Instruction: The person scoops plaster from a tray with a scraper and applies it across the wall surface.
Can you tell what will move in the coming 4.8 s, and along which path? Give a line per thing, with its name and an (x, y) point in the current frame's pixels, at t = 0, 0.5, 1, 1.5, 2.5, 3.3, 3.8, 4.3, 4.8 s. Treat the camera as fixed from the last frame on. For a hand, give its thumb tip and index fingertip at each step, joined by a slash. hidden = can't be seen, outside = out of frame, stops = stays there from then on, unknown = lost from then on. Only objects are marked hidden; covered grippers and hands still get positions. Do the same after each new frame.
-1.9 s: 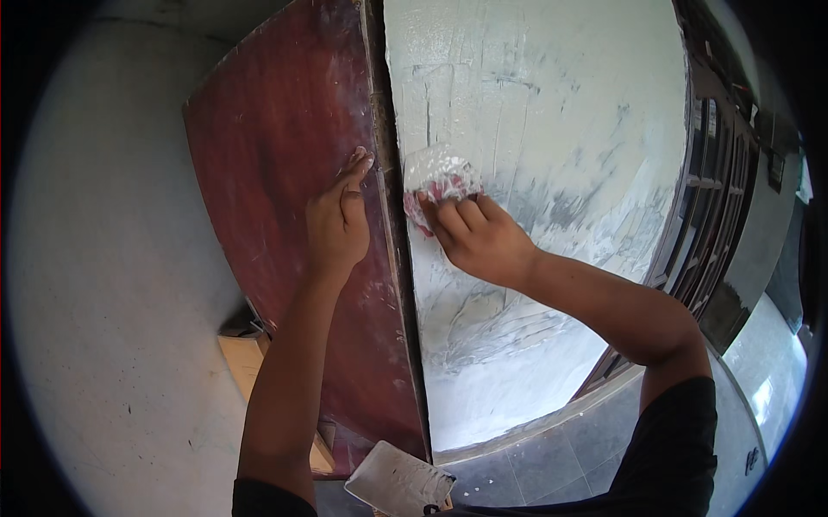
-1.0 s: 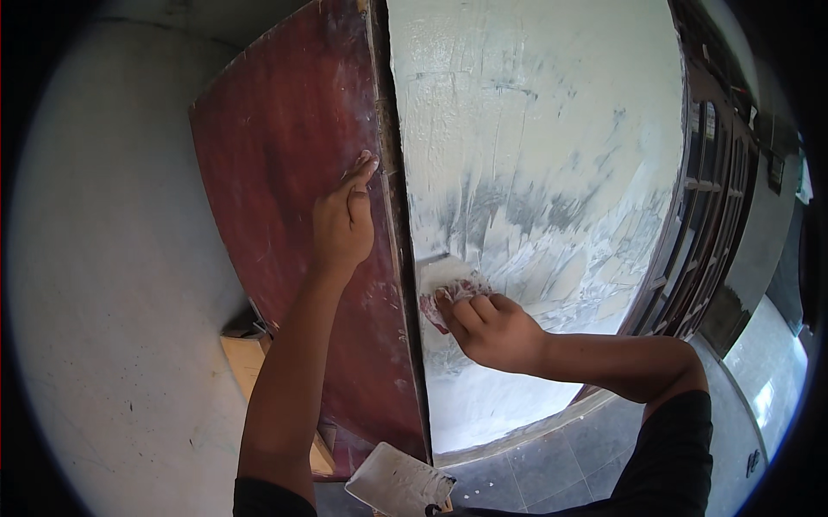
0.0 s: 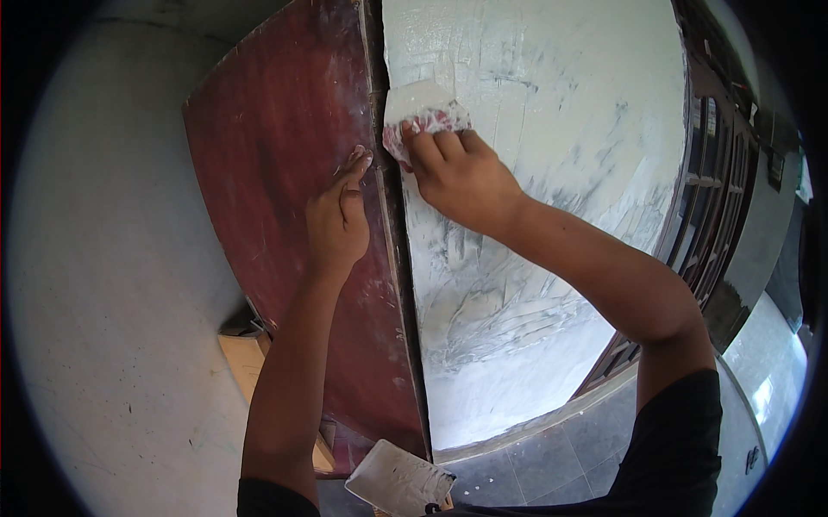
plaster-covered red scraper: (424, 116) (439, 206) (463, 210) (463, 302) (467, 90) (449, 142) (476, 134) (472, 311) (494, 270)
right hand: (438, 169)/(410, 130) (463, 257)/(444, 225) (485, 249)/(461, 213) (474, 336)/(458, 312) (483, 150)/(471, 110) (452, 190)/(444, 155) (495, 177)/(486, 137) (483, 342)/(472, 318) (502, 300)/(492, 275)

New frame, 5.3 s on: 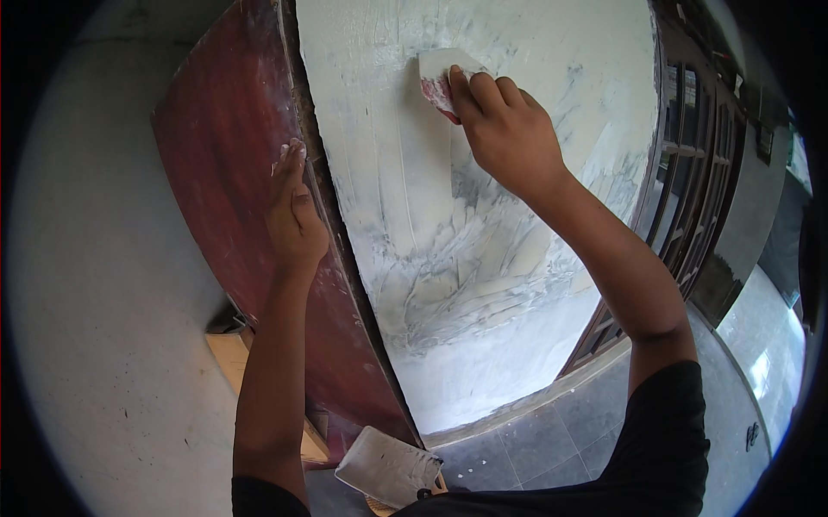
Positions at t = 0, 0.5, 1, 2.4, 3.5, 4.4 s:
plaster-covered red scraper: (445, 79) (463, 239) (438, 318) (428, 395) (408, 493) (407, 495)
left hand: (296, 185)/(299, 148) (337, 215)/(336, 171) (326, 233)/(307, 185) (336, 442)/(329, 417) (370, 514)/(391, 512) (373, 508)/(394, 507)
right hand: (464, 119)/(460, 81) (486, 270)/(477, 236) (439, 343)/(425, 325) (440, 406)/(431, 395) (415, 493)/(416, 489) (414, 492)/(417, 490)

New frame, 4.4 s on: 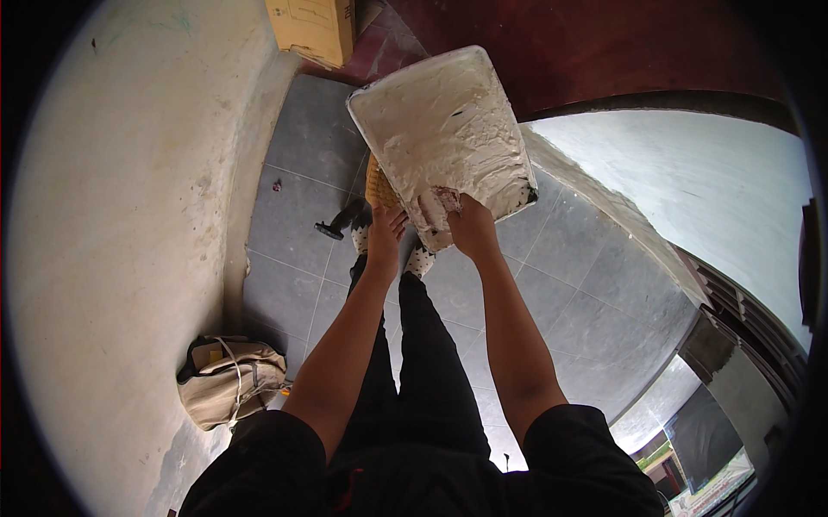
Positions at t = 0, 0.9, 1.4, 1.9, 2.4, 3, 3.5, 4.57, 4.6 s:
plaster-covered red scraper: (440, 207) (445, 198) (460, 197) (448, 214) (445, 214) (445, 216) (456, 217) (460, 211) (457, 211)
right hand: (454, 211)/(460, 209) (455, 215)/(459, 213) (468, 207)/(472, 203) (463, 223)/(467, 212) (458, 225)/(463, 221) (463, 224)/(463, 215) (476, 219)/(462, 211) (483, 207)/(466, 197) (482, 209)/(465, 198)

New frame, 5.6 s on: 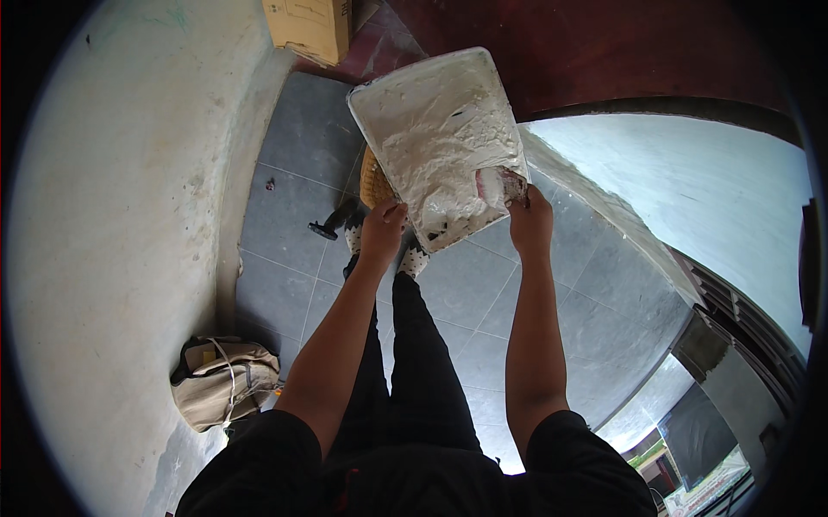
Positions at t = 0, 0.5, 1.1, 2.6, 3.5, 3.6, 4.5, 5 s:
plaster-covered red scraper: (499, 186) (483, 194) (477, 194) (450, 210) (460, 213) (465, 207) (474, 223) (559, 252)
left hand: (404, 205)/(406, 207) (400, 205)/(403, 204) (391, 212)/(394, 208) (380, 207)/(397, 214) (369, 208)/(395, 215) (368, 206)/(394, 213) (331, 220)/(361, 225) (319, 176)/(370, 184)
right hand: (513, 202)/(516, 194) (496, 208)/(498, 205) (493, 210)/(494, 201) (464, 219)/(465, 209) (476, 221)/(468, 207) (481, 216)/(474, 202) (484, 232)/(480, 229) (574, 271)/(560, 233)

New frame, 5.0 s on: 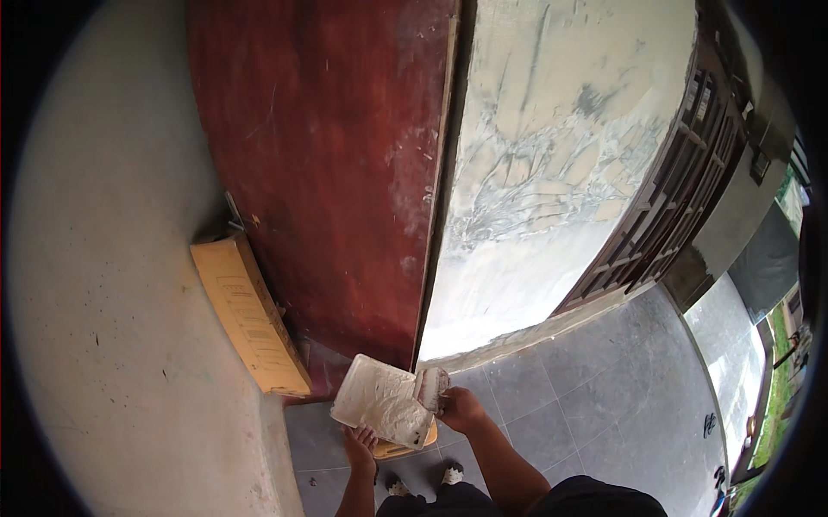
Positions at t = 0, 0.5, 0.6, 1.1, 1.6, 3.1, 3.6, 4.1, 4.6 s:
plaster-covered red scraper: (432, 388) (514, 303) (541, 261) (602, 114) (575, 117) (565, 117) (564, 115) (559, 123) (559, 151)
left hand: (340, 426)/(364, 424) (398, 313)/(418, 314) (408, 265)/(427, 266) (472, 123)/(449, 121) (570, 163)/(540, 127) (541, 175)/(513, 140) (551, 176)/(524, 141) (554, 182)/(524, 146) (551, 186)/(523, 151)
right hand: (443, 388)/(427, 382) (523, 312)/(517, 304) (552, 274)/(547, 264) (614, 132)/(607, 122) (572, 149)/(572, 124) (565, 146)/(566, 122) (563, 143)/(564, 122) (560, 154)/(558, 130) (562, 178)/(560, 155)

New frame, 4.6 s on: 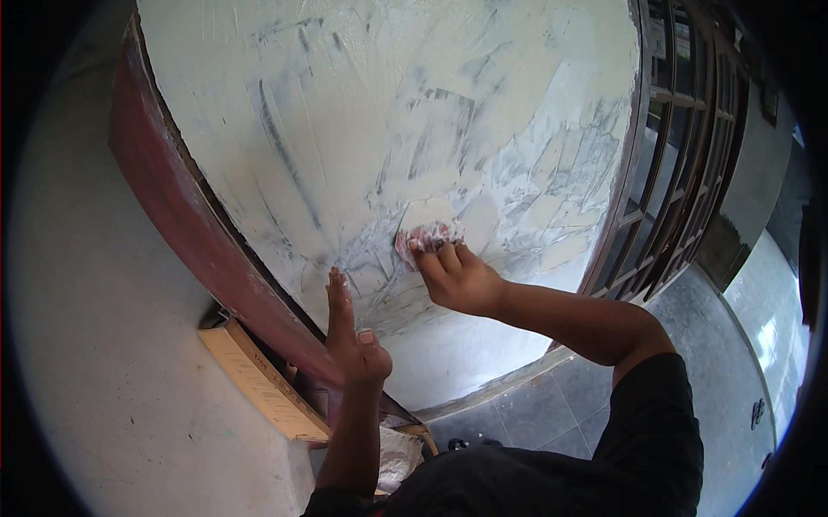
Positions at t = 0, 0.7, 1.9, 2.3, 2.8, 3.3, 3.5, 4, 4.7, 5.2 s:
plaster-covered red scraper: (427, 234) (421, 244) (398, 170) (401, 266) (406, 272) (448, 185) (439, 218) (453, 236) (416, 268) (401, 287)
left hand: (360, 330)/(343, 279) (360, 327)/(341, 281) (346, 331)/(326, 286) (354, 332)/(333, 287) (357, 327)/(335, 281) (357, 334)/(336, 287) (353, 336)/(332, 290) (361, 332)/(339, 288) (365, 343)/(344, 297) (360, 354)/(338, 308)
right hand: (442, 266)/(424, 243) (446, 281)/(419, 252) (429, 217)/(400, 173) (427, 301)/(401, 273) (423, 307)/(404, 281) (457, 225)/(437, 190) (464, 255)/(448, 211) (468, 275)/(454, 237) (437, 302)/(426, 261) (424, 317)/(408, 282)

